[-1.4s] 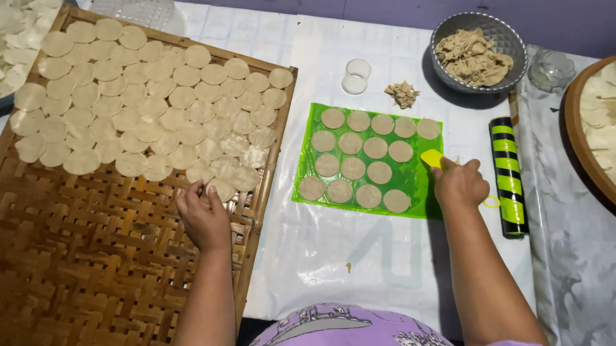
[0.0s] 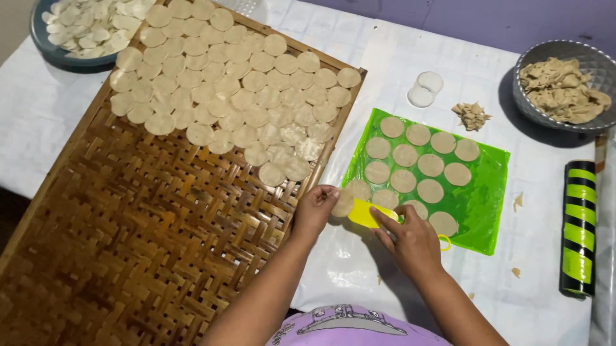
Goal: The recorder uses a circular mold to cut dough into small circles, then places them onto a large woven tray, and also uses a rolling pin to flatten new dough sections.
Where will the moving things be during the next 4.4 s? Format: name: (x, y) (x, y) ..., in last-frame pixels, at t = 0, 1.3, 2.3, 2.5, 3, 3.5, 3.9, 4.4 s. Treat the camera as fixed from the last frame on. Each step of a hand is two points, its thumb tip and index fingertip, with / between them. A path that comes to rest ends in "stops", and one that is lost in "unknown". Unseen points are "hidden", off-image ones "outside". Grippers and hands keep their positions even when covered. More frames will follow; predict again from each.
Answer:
yellow spatula: (369, 214) (481, 247) (443, 228) (414, 233) (388, 233) (394, 233) (398, 233) (467, 212)
round dough disc: (342, 203) (247, 172) stops
round dough disc: (443, 224) (443, 224) (424, 213) (391, 221) (305, 194) (240, 166) (229, 159) (230, 158)
left hand: (337, 192)/(336, 188) (237, 166)/(229, 154) (366, 202)/(382, 215) (376, 208)/(386, 217) (298, 194)/(300, 188) (232, 167)/(235, 159) (218, 158)/(219, 153) (254, 169)/(251, 156)
right hand: (375, 232)/(372, 214) (481, 263)/(493, 250) (444, 249)/(455, 228) (419, 254)/(423, 231) (394, 251)/(398, 234) (402, 252)/(405, 235) (404, 253)/(408, 236) (465, 225)/(476, 216)

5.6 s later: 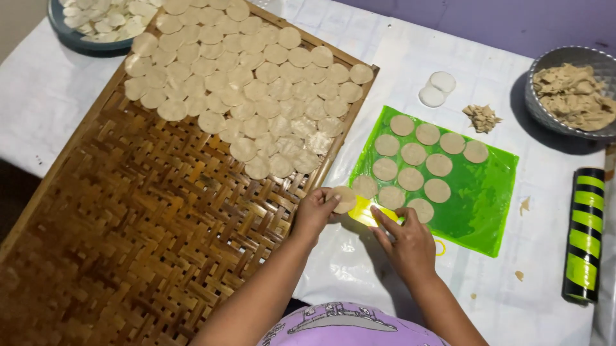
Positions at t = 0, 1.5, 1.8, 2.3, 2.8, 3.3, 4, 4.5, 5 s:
yellow spatula: (369, 212) (487, 175) (492, 166) (400, 192) (363, 206) (364, 208) (466, 217) (465, 206) (396, 208)
round dough disc: (341, 200) (234, 169) stops
round dough disc: (475, 151) (475, 151) (483, 150) (375, 182) (261, 171) (224, 151) (227, 147) (221, 148) (221, 148)
round dough disc: (437, 190) (437, 190) (437, 190) (437, 190) (437, 190) (437, 190) (437, 190) (437, 190) (374, 196)
left hand: (338, 197)/(336, 194) (285, 184)/(280, 169) (306, 188)/(304, 173) (334, 170)/(362, 190) (264, 173)/(263, 165) (217, 150)/(217, 150) (225, 144)/(207, 130) (315, 163)/(312, 148) (362, 191)/(372, 197)
right hand: (373, 230)/(372, 212) (485, 185)/(496, 185) (488, 178)/(502, 171) (406, 212)/(407, 187) (372, 224)/(372, 208) (373, 227)/(377, 211) (465, 232)/(474, 222) (465, 221)/(475, 211) (404, 230)/(405, 209)

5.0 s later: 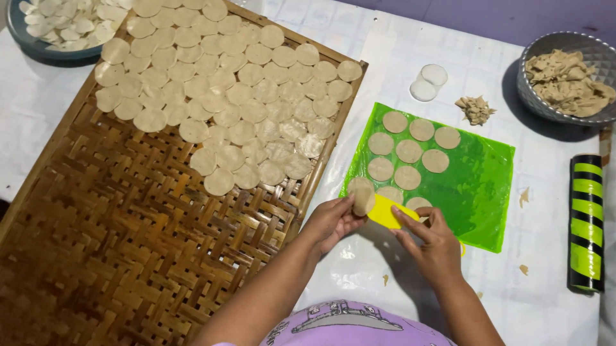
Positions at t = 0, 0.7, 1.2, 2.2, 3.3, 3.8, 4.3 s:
yellow spatula: (386, 212) (365, 217) (392, 205) (415, 176) (357, 210) (450, 163) (458, 147)
round dough disc: (363, 199) (288, 192) (288, 193) (282, 191) stops
round dough disc: (435, 161) (435, 161) (435, 161) (402, 171) (255, 196) stops
left hand: (351, 197)/(361, 201) (281, 191)/(283, 189) (280, 189)/(278, 180) (326, 184)/(343, 191) (261, 200)/(241, 182) (306, 200)/(289, 179) (337, 209)/(334, 194)
right hand: (395, 234)/(395, 213) (373, 234)/(376, 218) (401, 226)/(406, 209) (418, 196)/(427, 173) (365, 227)/(365, 210) (452, 175)/(462, 172) (458, 160)/(467, 152)

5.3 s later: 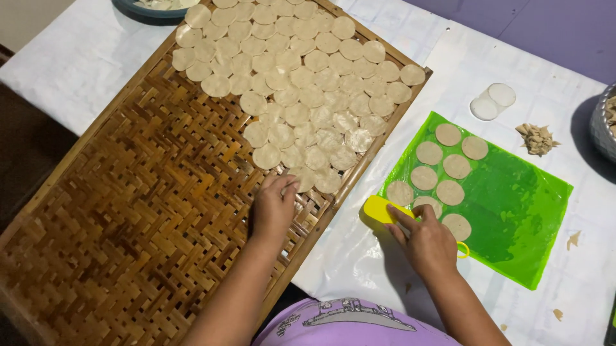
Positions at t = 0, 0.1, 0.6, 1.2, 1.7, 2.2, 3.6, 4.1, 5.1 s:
yellow spatula: (380, 210) (380, 210) (445, 197) (469, 185) (401, 198) (385, 208) (481, 170) (473, 153) (383, 191)
round dough disc: (288, 184) (275, 179) stops
round dough disc: (456, 166) (456, 166) (456, 166) (456, 166) (379, 183) (294, 163) (239, 149) stops
round dough disc: (475, 147) (475, 147) (475, 147) (475, 147) (475, 147) (475, 147) (475, 147) (463, 138) (254, 181)
left hand: (297, 189)/(297, 182) (282, 183)/(281, 174) (271, 175)/(248, 153) (337, 189)/(327, 167) (351, 176)/(366, 188) (301, 170)/(294, 162) (249, 146)/(241, 137) (318, 166)/(323, 156) (251, 183)/(249, 176)
right hand: (390, 227)/(390, 211) (390, 227)/(390, 210) (449, 219)/(455, 205) (471, 198)/(479, 189) (406, 217)/(407, 195) (396, 226)/(396, 210) (482, 182)/(490, 177) (470, 171)/(486, 154) (389, 209)/(393, 191)

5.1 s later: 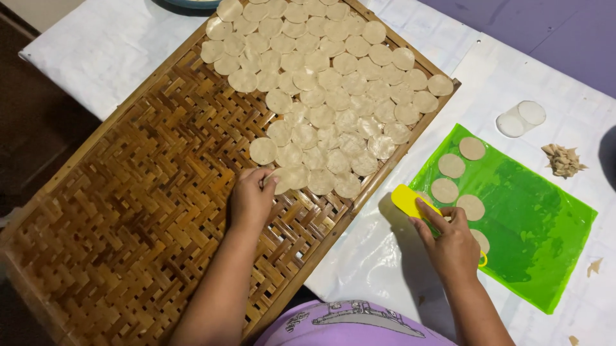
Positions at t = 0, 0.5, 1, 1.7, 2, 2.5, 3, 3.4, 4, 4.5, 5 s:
yellow spatula: (408, 202) (465, 208) (505, 274) (469, 249) (422, 248) (421, 240) (427, 243) (490, 237) (489, 230) (423, 225) (412, 218)
round dough disc: (478, 241) (478, 241) (478, 241) (453, 232) (397, 235) (270, 160) (259, 132) stops
round dough disc: (470, 207) (470, 207) (470, 207) (470, 207) (470, 207) (470, 207) (470, 207) (470, 207) (478, 210) (402, 211) (287, 152)
left hand: (274, 183)/(272, 175) (272, 177)/(260, 162) (307, 168)/(301, 161) (395, 221)/(398, 215) (390, 230)/(390, 226) (264, 159)/(266, 157) (248, 128)/(250, 130) (243, 126)/(231, 115) (322, 158)/(322, 145) (386, 198)/(395, 210) (294, 154)/(294, 149)
right hand: (413, 222)/(419, 203) (468, 233)/(479, 214) (510, 295)/(519, 284) (475, 276)/(484, 254) (434, 270)/(432, 250) (432, 263)/(434, 245) (437, 264)/(440, 247) (492, 257)/(504, 246) (490, 246)/(500, 235) (430, 248)/(434, 227) (420, 241)/(424, 223)

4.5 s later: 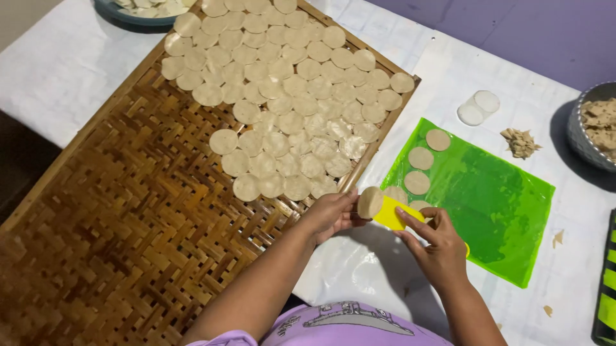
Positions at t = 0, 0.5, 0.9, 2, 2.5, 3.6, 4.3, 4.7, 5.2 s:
yellow spatula: (390, 213) (381, 208) (388, 211) (432, 197) (422, 184) (396, 198) (434, 168) (417, 163) (383, 216)
round dough disc: (370, 202) (254, 157) (229, 120) (219, 110) stops
round dough disc: (417, 183) (417, 183) (417, 183) (417, 183) (407, 170) (239, 123) stops
round dough disc: (421, 159) (421, 159) (421, 159) (421, 159) (421, 159) (421, 159) (418, 153) (400, 155) (346, 217)
left hand: (354, 191)/(365, 203) (260, 158)/(261, 153) (219, 120)/(220, 117) (238, 122)/(238, 115) (378, 190)/(380, 175) (227, 128)/(229, 125) (310, 152)/(303, 132) (347, 162)/(360, 173) (345, 214)/(345, 209)
right hand: (399, 234)/(399, 214) (390, 229)/(393, 212) (398, 232)/(401, 214) (435, 214)/(439, 202) (425, 204)/(432, 184) (403, 218)/(409, 204) (435, 183)/(441, 172) (418, 184)/(427, 162) (393, 235)/(392, 221)

